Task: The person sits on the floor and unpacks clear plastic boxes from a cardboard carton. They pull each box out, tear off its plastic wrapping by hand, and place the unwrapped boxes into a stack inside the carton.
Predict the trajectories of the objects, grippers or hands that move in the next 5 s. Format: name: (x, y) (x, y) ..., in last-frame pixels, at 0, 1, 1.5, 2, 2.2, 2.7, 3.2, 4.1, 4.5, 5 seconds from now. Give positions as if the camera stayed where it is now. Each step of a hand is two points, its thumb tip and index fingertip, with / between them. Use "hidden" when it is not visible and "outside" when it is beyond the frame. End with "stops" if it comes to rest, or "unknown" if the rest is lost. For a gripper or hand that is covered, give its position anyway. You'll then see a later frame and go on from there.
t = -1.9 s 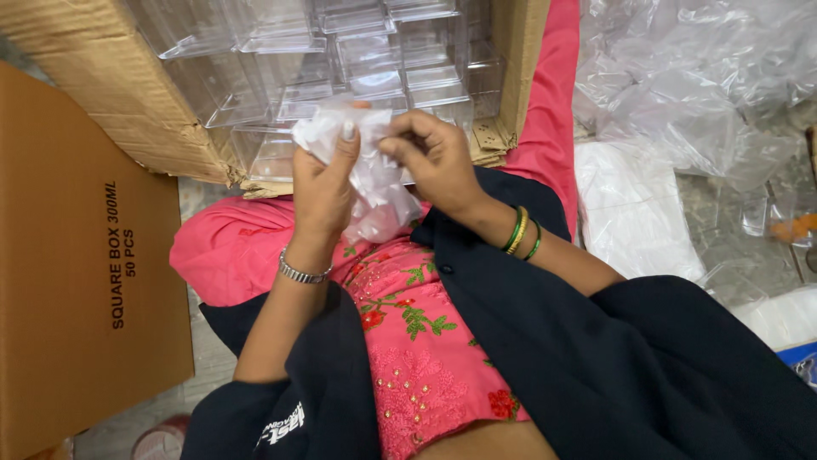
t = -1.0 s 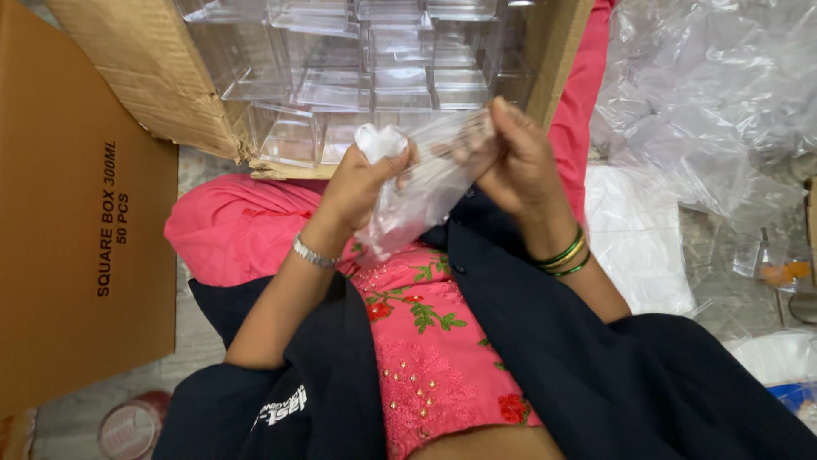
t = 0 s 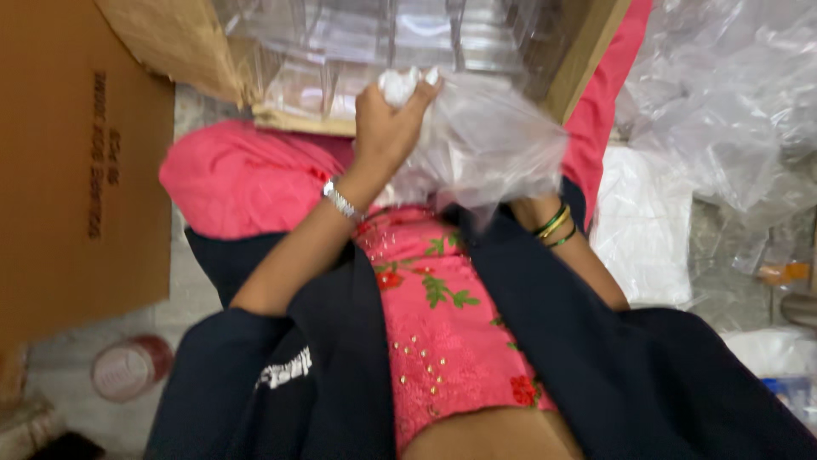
bunch of thin plastic bags: (402, 121) (326, 125) (351, 139) (342, 132) (348, 121) (355, 126) (364, 152) (348, 156) (336, 100) (376, 171)
clear plastic bag: (485, 143) (653, 99) stops
clear plastic bag: hidden hidden hidden hidden hidden (401, 132) (407, 156) (406, 148) (366, 146) (389, 39)
clear square plastic box: (492, 141) (642, 97) stops
left hand: (439, 92)/(430, 109) (325, 66)/(320, 33) (357, 89)/(341, 47) (341, 65)/(327, 40) (362, 83)/(358, 51) (376, 102)/(365, 94) (371, 118)/(381, 119) (351, 104)/(364, 106) (349, 118)/(352, 120) (362, 100)/(361, 101)
right hand: (472, 126)/(454, 105) outside outside (431, 118)/(459, 51) (432, 112)/(453, 72) (423, 121)/(431, 99) (451, 96)/(431, 108) (497, 131)/(478, 158) (473, 97)/(474, 83) (452, 111)/(448, 84)

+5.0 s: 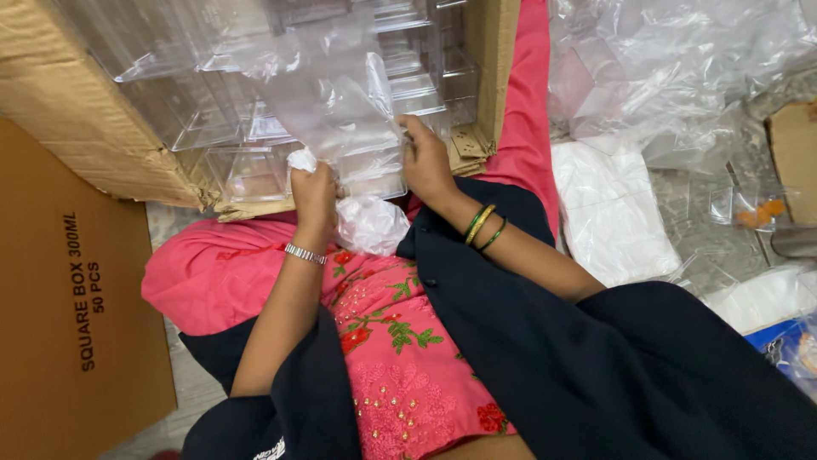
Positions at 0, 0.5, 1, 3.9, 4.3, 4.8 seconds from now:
bunch of thin plastic bags: (357, 215) (329, 177) (325, 186) (224, 201) (284, 207) (255, 180)
clear plastic bag: (334, 96) (434, 162) (486, 166) (571, 94) stops
clear square plastic box: (408, 141) (425, 177) (495, 165) hidden hidden (566, 94)
left hand: (327, 155)/(327, 156) (361, 136)/(356, 130) (311, 122)/(299, 134) (288, 117)/(235, 114) (341, 164)/(298, 135) (187, 106)/(169, 101)
right hand: (411, 142)/(400, 119) (426, 144)/(400, 132) (533, 143)/(512, 131) (330, 120)/(339, 81) (409, 168)/(402, 129) (261, 145)/(227, 86)

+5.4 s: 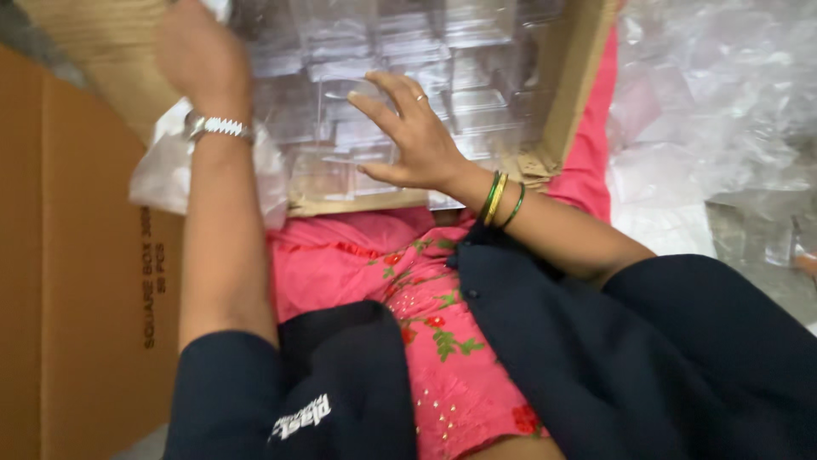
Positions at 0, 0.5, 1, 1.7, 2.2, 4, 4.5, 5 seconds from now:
bunch of thin plastic bags: (198, 160) (233, 144) (319, 167) (433, 226) (424, 249) (234, 152) (262, 181) (387, 238)
clear square plastic box: (351, 121) (386, 99) (455, 96) (451, 187) (452, 220) (532, 166) stops
clear square plastic box: hidden hidden hidden hidden hidden hidden (248, 102) (363, 179)
left hand: (203, 17)/(206, 23) (200, 31)/(170, 29) (337, 99)/(292, 88) (438, 173)/(428, 137) (436, 207)/(426, 172) (160, 3)/(161, 15) (172, 108)/(204, 118) (336, 168)/(375, 161)
right hand: (367, 166)/(355, 99) (379, 149)/(397, 61) (443, 135)/(460, 56) (469, 200)/(483, 103) (459, 248)/(468, 152) (284, 97)/(270, 21) (276, 119)/(237, 47) (418, 159)/(400, 140)

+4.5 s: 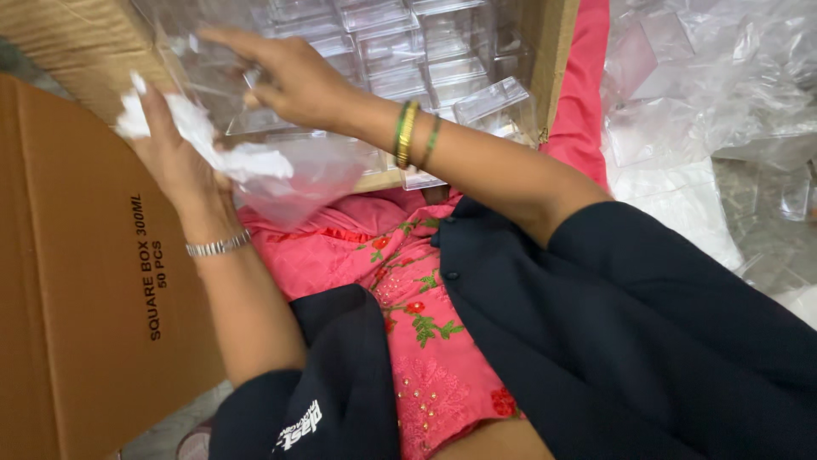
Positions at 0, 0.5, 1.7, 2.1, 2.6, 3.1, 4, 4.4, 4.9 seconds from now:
bunch of thin plastic bags: (249, 164) (373, 212) (382, 212) (380, 225) (318, 219) (371, 210) (424, 212) (398, 190) (420, 166)
clear plastic bag: hidden hidden hidden hidden hidden hidden (468, 188) (479, 186) (459, 170)
clear square plastic box: (495, 115) (495, 115) (495, 115) (495, 115) (495, 115) (495, 115) (495, 115) (495, 115) (507, 147)
clear square plastic box: (220, 83) (343, 154) (368, 140) (356, 169) (320, 182) hidden hidden hidden hidden
left hand: (151, 95)/(185, 103) (315, 144)/(356, 135) (362, 170)/(357, 130) (345, 197)/(340, 145) (274, 183)/(249, 172) (329, 147)/(328, 168) (441, 165)/(450, 175) (410, 143)/(416, 147) (439, 134)/(431, 135)
right hand: (252, 98)/(201, 26) (396, 129)/(375, 111) (395, 205)/(393, 90) (384, 240)/(368, 132) (365, 194)/(404, 167) unknown

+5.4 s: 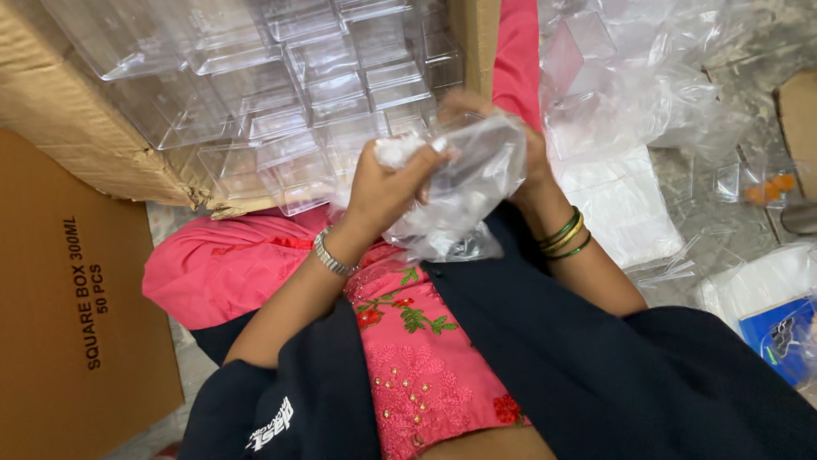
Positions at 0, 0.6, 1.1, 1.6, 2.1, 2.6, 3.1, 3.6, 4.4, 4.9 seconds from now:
bunch of thin plastic bags: (396, 185) (335, 207) (323, 158) (323, 171) (323, 184) (321, 199) (350, 207) (352, 209) stops
clear plastic bag: (466, 172) (452, 246) (625, 86) hidden hidden hidden hidden hidden hidden hidden
clear plastic bag: hidden hidden (394, 229) (381, 222) (369, 214) (366, 191) (385, 179) (418, 192) (498, 184) (599, 122)
clear square plastic box: (466, 160) (458, 241) (622, 86) hidden hidden hidden hidden hidden hidden hidden
clear square plastic box: hidden hidden hidden hidden hidden hidden (372, 152) (420, 178) (507, 163) (599, 130)
left hand: (431, 148)/(441, 159) (422, 159)/(415, 155) (350, 124)/(338, 104) unknown
right hand: (469, 136)/(451, 111) (471, 210)/(435, 187) (643, 72)/(682, 70) (552, 59)/(568, 59) (381, 151)/(383, 145) (412, 125)/(418, 122) (411, 139)/(386, 119) (408, 172)/(383, 159) (520, 140)/(516, 142) (596, 132)/(640, 130)

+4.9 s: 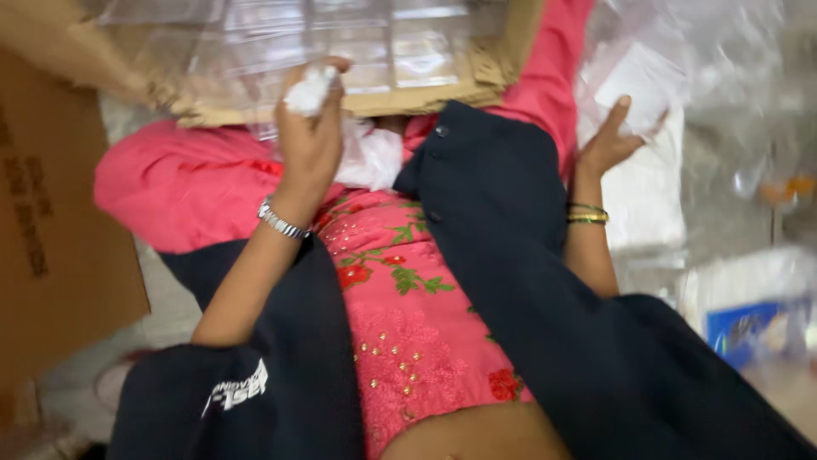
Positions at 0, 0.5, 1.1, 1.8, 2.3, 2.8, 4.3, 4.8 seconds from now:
bunch of thin plastic bags: (351, 138) (361, 125) (335, 129) (278, 123) (301, 141) (304, 145) (280, 136) (290, 119)
clear plastic bag: (638, 77) outside hidden hidden hidden hidden hidden hidden
clear plastic bag: hidden hidden hidden (330, 129) (340, 127) (346, 139) (482, 123) (710, 14)
clear square plastic box: (636, 87) outside hidden hidden hidden hidden hidden hidden
clear square plastic box: (282, 81) (282, 81) (282, 81) hidden hidden hidden (492, 107) (707, 18)
left hand: (335, 80)/(343, 73) (355, 88)/(346, 73) (354, 74)/(356, 62) (291, 103)/(248, 71) (299, 90)/(289, 82) (291, 86)/(296, 86) (371, 73)/(355, 68) (312, 60)/(309, 61)
right hand: (632, 89)/(680, 96) outside/(717, 16) (373, 110)/(379, 89) (346, 82)/(337, 38) (359, 90)/(349, 58) (388, 76)/(385, 105) (515, 93)/(506, 59) (738, 41)/(752, 48)

